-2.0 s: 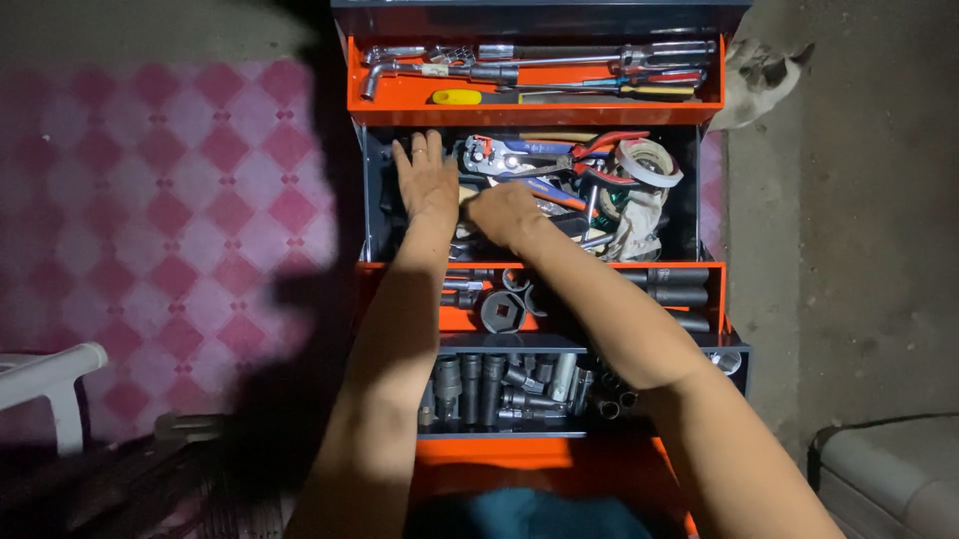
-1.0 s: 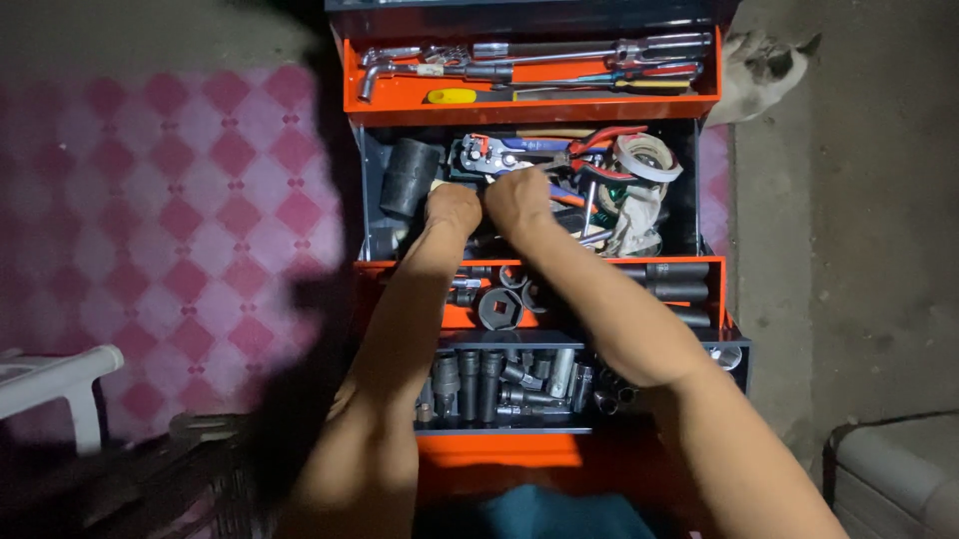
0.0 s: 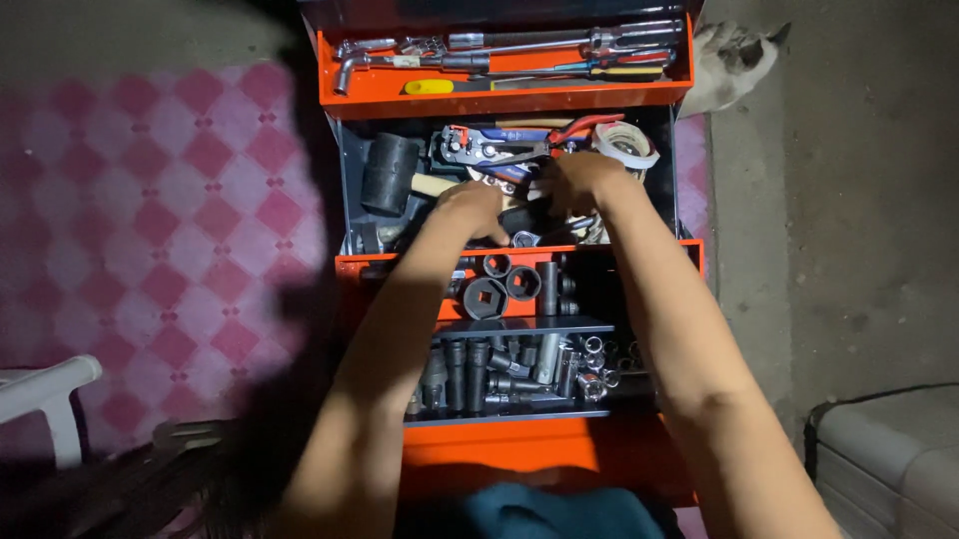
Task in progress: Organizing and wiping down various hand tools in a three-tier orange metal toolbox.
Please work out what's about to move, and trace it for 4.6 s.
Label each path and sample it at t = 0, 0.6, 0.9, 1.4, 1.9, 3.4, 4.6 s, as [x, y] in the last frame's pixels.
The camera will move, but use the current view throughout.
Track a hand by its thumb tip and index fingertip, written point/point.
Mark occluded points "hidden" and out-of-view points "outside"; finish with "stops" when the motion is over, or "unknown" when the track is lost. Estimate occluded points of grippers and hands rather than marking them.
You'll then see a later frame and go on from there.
tool with smooth black handle: [524, 219] [529, 169] [538, 181] [566, 164] [539, 211] [510, 238] [513, 233]
white rag: [596, 225] [575, 122] [579, 131] [609, 99] [573, 192] [594, 237] [570, 195]
left hand: [507, 242]/[497, 211] [514, 202]/[513, 183] [525, 207]/[524, 195] [548, 195]/[553, 169] [519, 211]/[525, 210] [477, 242]/[493, 232] [485, 245]/[485, 227]
right hand: [553, 211]/[553, 196] [547, 132]/[554, 142] [561, 143]/[567, 146] [589, 115]/[603, 138] [560, 198]/[563, 203] [554, 229]/[561, 225] [543, 179]/[537, 177]

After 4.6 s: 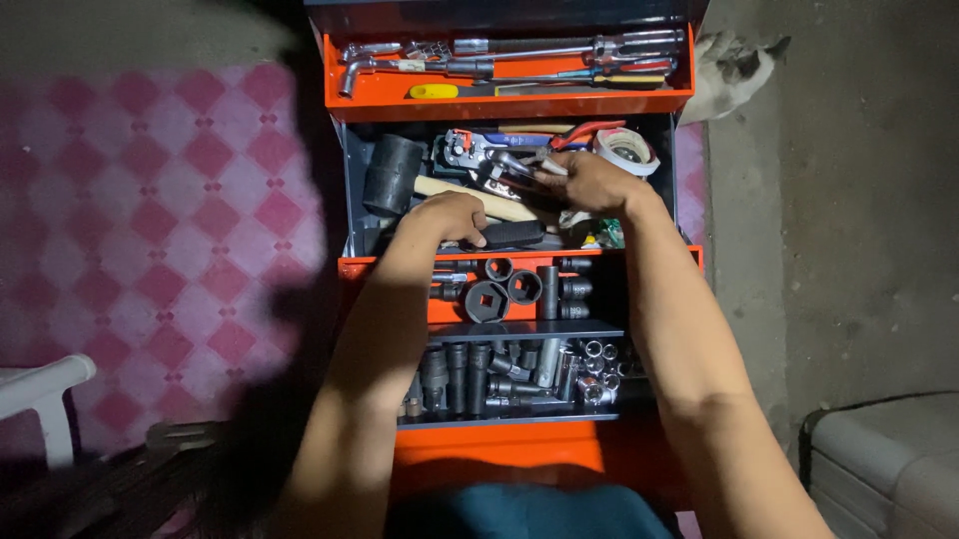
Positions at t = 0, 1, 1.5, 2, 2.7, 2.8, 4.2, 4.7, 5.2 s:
chrome ratchet with ribbed black grip: [536, 177] [514, 126] [543, 87] [512, 71] [504, 202] [497, 194] [518, 113] [518, 78] [594, 158]
tool with smooth black handle: [509, 234] [521, 215] [521, 215] [521, 215] hidden hidden hidden hidden hidden
white rag: [566, 195] [557, 170] [586, 50] [583, 131] [641, 236] [647, 196] [550, 126] [617, 154] [573, 199]
left hand: [482, 246]/[482, 228] [502, 63]/[526, 75] [555, 96]/[555, 71] [513, 32]/[517, 13] [400, 148]/[435, 130] [370, 145]/[394, 125] [400, 113]/[407, 93] [383, 79]/[397, 65] [412, 98]/[433, 54]
right hand: [540, 179]/[533, 178] [540, 85]/[522, 118] [571, 50]/outside [609, 87]/[580, 35] [661, 189]/[649, 179] [654, 171]/[631, 177] [542, 158]/[547, 145] [685, 99]/[659, 89] [552, 226]/[577, 198]

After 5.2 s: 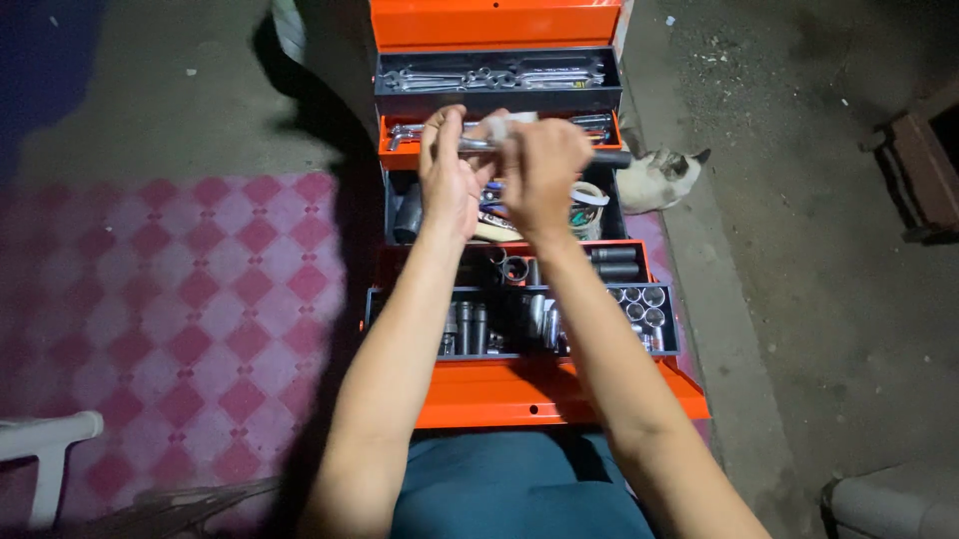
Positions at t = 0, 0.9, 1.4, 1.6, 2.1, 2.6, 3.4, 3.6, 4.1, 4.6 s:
chrome ratchet with ribbed black grip: [527, 150] [453, 196] [488, 218] [502, 206] [494, 210] [541, 194] [501, 186] [529, 171] [532, 140] [501, 184]
white rag: [509, 127] [497, 200] [511, 128] [531, 136] [509, 148] [565, 137] [488, 155] [529, 114] [504, 139] [482, 197]
left hand: [443, 112]/[452, 105] [434, 152]/[454, 142] [492, 181]/[510, 176] [504, 196]/[514, 183] [502, 207]/[502, 191] [524, 220]/[539, 201] [500, 194]/[507, 178] [486, 190]/[513, 222] [496, 191]/[503, 216] [445, 159]/[462, 164]
right hand: [503, 144]/[511, 126] [488, 202]/[499, 199] [512, 140]/[522, 124] [540, 117]/[541, 126] [509, 148]/[515, 131] [604, 98]/[564, 128] [507, 137]/[492, 142] [558, 100]/[532, 118] [524, 125]/[509, 129] [499, 184]/[481, 188]

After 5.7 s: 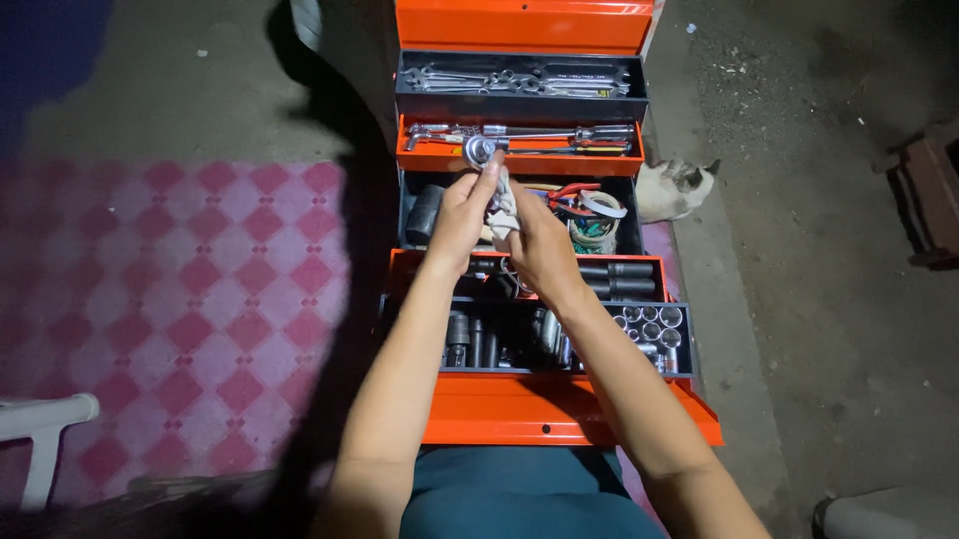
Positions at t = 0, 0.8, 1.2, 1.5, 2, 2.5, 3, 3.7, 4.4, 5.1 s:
chrome ratchet with ribbed black grip: [503, 210] [505, 219] [502, 216] [500, 210] [491, 196] [496, 197] [479, 202] [529, 196] [539, 214] [525, 220]
white rag: [502, 213] [507, 237] [515, 239] [524, 230] [513, 241] [520, 262] [522, 285] [557, 160] [562, 168] [548, 182]
left hand: [491, 167]/[511, 181] [489, 166]/[506, 172] [479, 163]/[503, 174] [470, 148]/[495, 157] [440, 129]/[466, 128] [463, 127]/[487, 133] [431, 115]/[461, 112] [528, 196]/[531, 169] [548, 203]/[479, 143] [530, 211]/[525, 196]
right hand: [514, 229]/[505, 177] [516, 241]/[515, 229] [511, 220]/[503, 247] [523, 218]/[504, 251] [509, 244]/[511, 224] [508, 257]/[507, 244] [516, 291]/[503, 285] [561, 171]/[554, 141] [585, 160]/[531, 187] [548, 187]/[564, 200]

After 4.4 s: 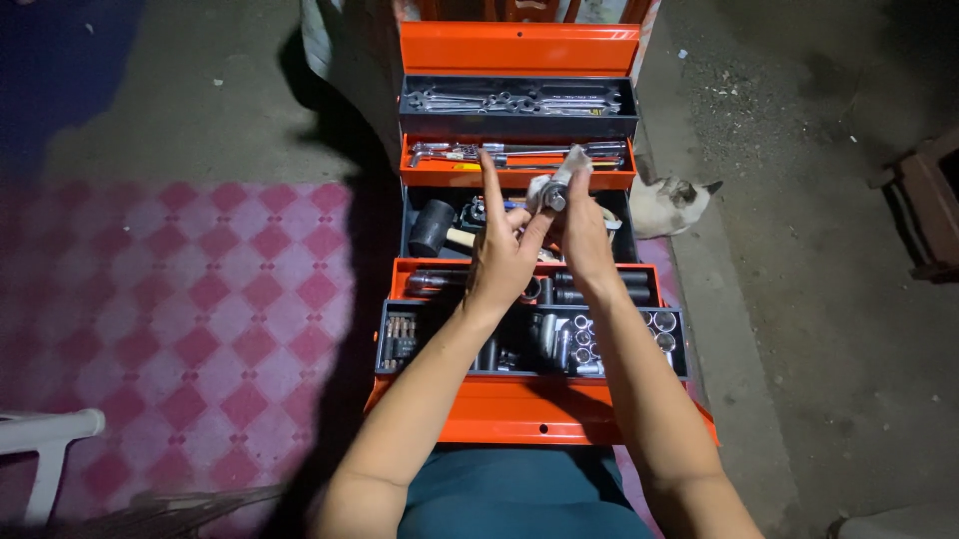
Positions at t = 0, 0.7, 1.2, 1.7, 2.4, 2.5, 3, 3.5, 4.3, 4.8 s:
chrome ratchet with ribbed black grip: [539, 222] [526, 227] [522, 235] [526, 253] [527, 208] [532, 214] [535, 208] [530, 152] [527, 159] [526, 161]
white rag: [560, 177] [547, 190] [573, 207] [589, 203] [612, 199] [617, 199] [598, 205] [593, 151] [578, 170] [576, 171]
left hand: [547, 210]/[479, 154] [531, 219]/[526, 204] [534, 221]/[533, 200] [539, 212]/[532, 189] [454, 198]/[440, 188] [461, 211]/[449, 198] [475, 219]/[470, 203] [476, 165]/[471, 171] [486, 180]/[471, 185] [486, 187]/[470, 188]
right hand: [583, 168]/[532, 196] [547, 195]/[563, 207] [586, 192]/[561, 204] [540, 224]/[527, 225] [614, 204]/[599, 193] [609, 208]/[601, 197] [593, 223]/[589, 209] [582, 154]/[584, 151] [577, 179]/[586, 168] [577, 181]/[585, 169]

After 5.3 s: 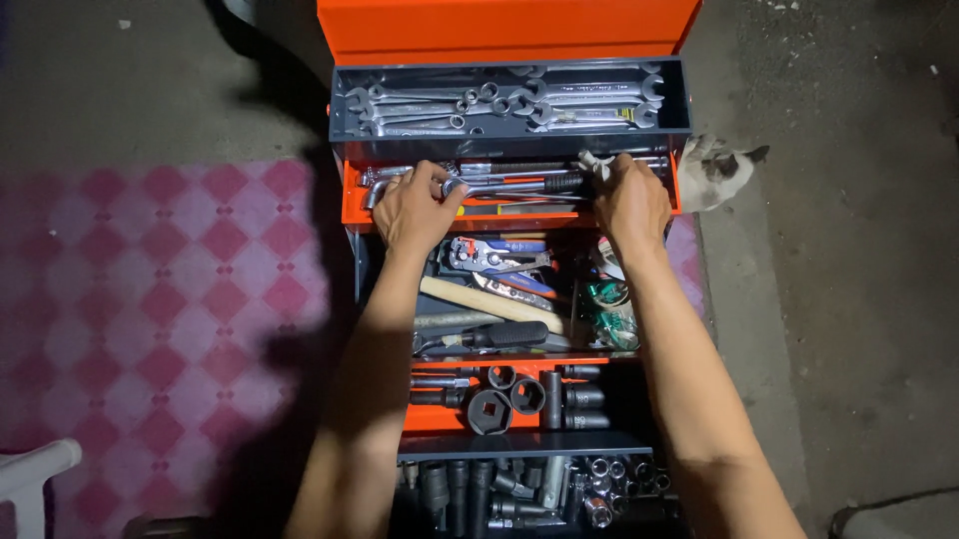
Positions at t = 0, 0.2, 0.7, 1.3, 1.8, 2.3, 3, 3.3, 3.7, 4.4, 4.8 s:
white rag: [596, 165] [596, 162] [641, 158] [646, 142] [626, 157] [585, 189] [597, 247] hidden hidden hidden hidden
red-handled pliers: [563, 260] [563, 260] [563, 260] [563, 260] [563, 260] [563, 260] [563, 260] [563, 260] [557, 261] [533, 264] [525, 266]
left hand: [464, 191]/[442, 182] [460, 183]/[440, 173] [468, 176]/[443, 163] [580, 186]/[588, 180] [564, 195]/[571, 188] [526, 178]/[523, 176] [491, 248]/[485, 239] [485, 268]/[482, 259] [469, 266]/[469, 254] [498, 298]/[507, 244] [478, 264]/[491, 253]
right hand: [605, 179]/[613, 169] [602, 175]/[612, 168] [669, 167]/[665, 146] [647, 148]/[659, 129] [632, 181]/[641, 164] [572, 175]/[582, 183] [577, 285]/[604, 276] [586, 286]/[589, 285] [571, 276]/[583, 239] [542, 288]/[549, 263] [555, 278]/[528, 242]

